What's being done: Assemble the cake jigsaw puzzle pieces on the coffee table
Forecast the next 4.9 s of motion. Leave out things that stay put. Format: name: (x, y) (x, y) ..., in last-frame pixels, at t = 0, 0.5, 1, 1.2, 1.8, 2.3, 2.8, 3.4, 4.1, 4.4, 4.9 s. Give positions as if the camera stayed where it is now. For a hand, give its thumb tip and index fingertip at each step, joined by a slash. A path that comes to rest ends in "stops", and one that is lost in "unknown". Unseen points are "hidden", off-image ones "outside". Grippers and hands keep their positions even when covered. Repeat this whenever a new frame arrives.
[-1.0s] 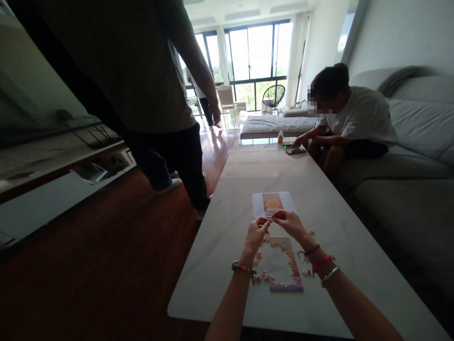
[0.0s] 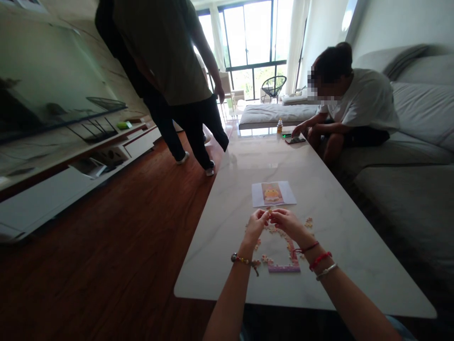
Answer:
small orange-pink jigsaw piece: (270, 211) (270, 218) (270, 221) (271, 230) (270, 238) stops
small pink jigsaw piece: hidden hidden hidden hidden (250, 225) (250, 225) (247, 227) (264, 207) (266, 207) (267, 224) (265, 227)
left hand: (270, 211)/(269, 217) (270, 218)/(269, 220) (268, 223)/(270, 221) (269, 235)/(271, 230) (264, 251)/(263, 241) (256, 248)/(259, 243) (249, 232)/(247, 231) (265, 209)/(263, 210) (266, 208)/(269, 209) (268, 225)/(268, 223) (265, 232)/(268, 231)
right hand: (271, 214)/(268, 215) (272, 218)/(272, 218) (272, 222)/(269, 220) (272, 235)/(270, 234) (272, 239)/(271, 241) (270, 238)/(271, 242) (276, 236)/(272, 229) (264, 209)/(262, 208) (268, 210)/(266, 205) (267, 225)/(265, 222) (280, 231)/(277, 229)

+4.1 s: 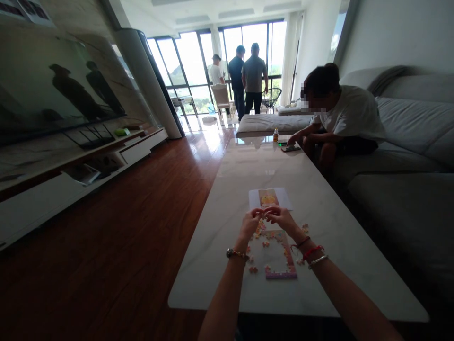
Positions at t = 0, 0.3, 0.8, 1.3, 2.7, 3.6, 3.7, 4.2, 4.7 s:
small pink jigsaw piece: (262, 212) (264, 229) (262, 233) (262, 234) (251, 233) (252, 233) (252, 234) (270, 235) (271, 234)
left hand: (263, 213)/(266, 214) (265, 230)/(265, 228) (262, 237)/(265, 237) (262, 236)/(264, 235) (250, 236)/(249, 235) (252, 236)/(251, 234) (251, 235)/(250, 235) (267, 237)/(269, 242) (269, 237)/(271, 235)
right hand: (265, 214)/(263, 210) (264, 230)/(262, 227) (277, 236)/(274, 235) (279, 237)/(275, 236) (279, 242)/(275, 242) (282, 236)/(278, 236) (282, 237)/(278, 237) (274, 238)/(272, 236) (273, 236)/(272, 235)

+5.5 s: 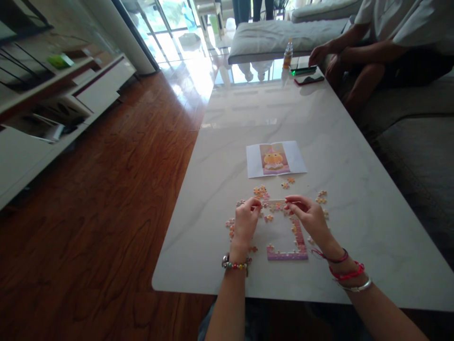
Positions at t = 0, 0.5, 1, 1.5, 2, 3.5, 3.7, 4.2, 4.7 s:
small pink jigsaw piece: (261, 207) (265, 205) (264, 206) (266, 207) (266, 207) (239, 203) (243, 202) hidden hidden
left hand: (259, 207)/(262, 207) (262, 206)/(265, 209) (265, 212)/(264, 210) (265, 211)/(264, 209) (264, 209)/(263, 208) (237, 206)/(237, 204) (242, 205)/(241, 202) (268, 213)/(266, 208) (269, 219)/(268, 211)
right hand: (288, 205)/(285, 200) (287, 208)/(282, 204) (280, 216)/(270, 210) (276, 217)/(267, 209) (276, 218)/(266, 210) (343, 208)/(336, 203) (330, 218)/(325, 208) (330, 219)/(325, 210) (327, 220)/(327, 217)

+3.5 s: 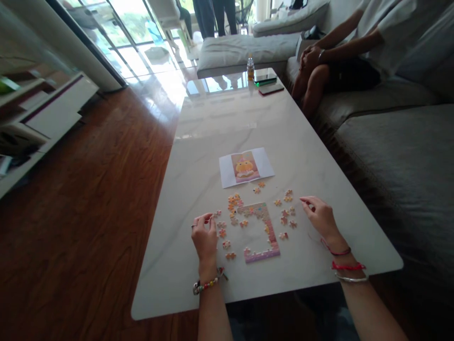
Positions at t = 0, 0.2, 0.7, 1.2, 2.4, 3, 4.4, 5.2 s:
small orange-pink jigsaw piece: (244, 224) (244, 224) (244, 224) (239, 222) (236, 214) (237, 215) (240, 214) (241, 214)
left hand: (211, 219)/(212, 216) (216, 217)/(216, 214) (241, 220)/(240, 216) (243, 225)/(241, 218) (236, 218)/(236, 216) (236, 216)/(237, 215) (241, 217)/(239, 216) (242, 218)/(243, 215)
right hand: (303, 204)/(299, 201) (296, 215)/(291, 207) (296, 215)/(292, 208) (294, 217)/(293, 214) (242, 213)/(241, 215) (244, 213)/(242, 215) (246, 215)/(242, 213) (266, 206)/(261, 202)

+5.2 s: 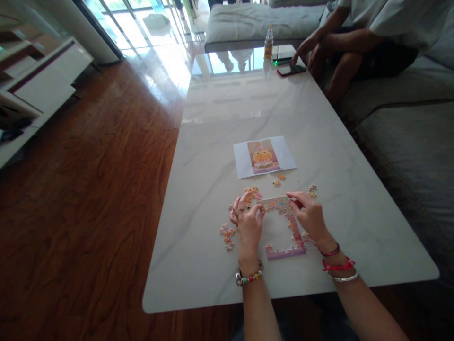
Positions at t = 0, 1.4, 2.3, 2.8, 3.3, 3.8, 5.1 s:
small pastel jigsaw piece: hidden hidden (242, 214) (242, 214) (241, 217) (274, 214) (280, 219)
left hand: (263, 212)/(264, 209) (247, 216)/(245, 208) (242, 214)/(240, 213) (237, 216)/(236, 217) (240, 220)/(238, 218) (271, 217)/(267, 217) (276, 225)/(275, 219)
right hand: (292, 202)/(286, 196) (305, 200)/(300, 195) (324, 203)/(322, 204) (314, 211)/(310, 211) (318, 215)/(315, 214) (312, 220)/(305, 213) (293, 227)/(288, 220)

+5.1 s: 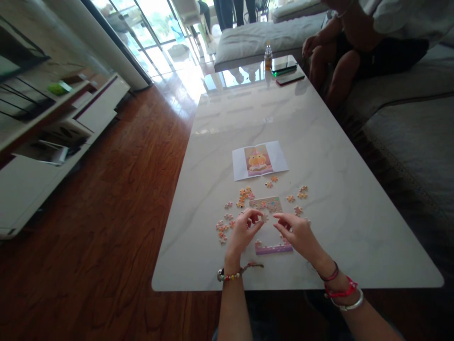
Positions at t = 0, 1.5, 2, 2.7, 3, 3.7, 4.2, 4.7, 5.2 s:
small pastel jigsaw piece: (265, 217) (254, 210) (254, 210) (255, 208) (252, 206) (217, 213) (218, 214) (219, 213) (251, 207)
left hand: (262, 222)/(262, 217) (253, 211)/(250, 207) (254, 211)/(251, 207) (254, 210)/(252, 207) (252, 209)/(251, 204) (216, 216)/(216, 210) (213, 218)/(213, 215) (219, 217)/(218, 216) (251, 212)/(253, 210)
right hand: (277, 224)/(273, 218) (284, 221)/(278, 217) (280, 221)/(275, 217) (266, 218)/(259, 211) (265, 215)/(257, 207) (313, 195)/(311, 189) (317, 198)/(316, 193) (308, 204)/(305, 199) (307, 206)/(303, 201)

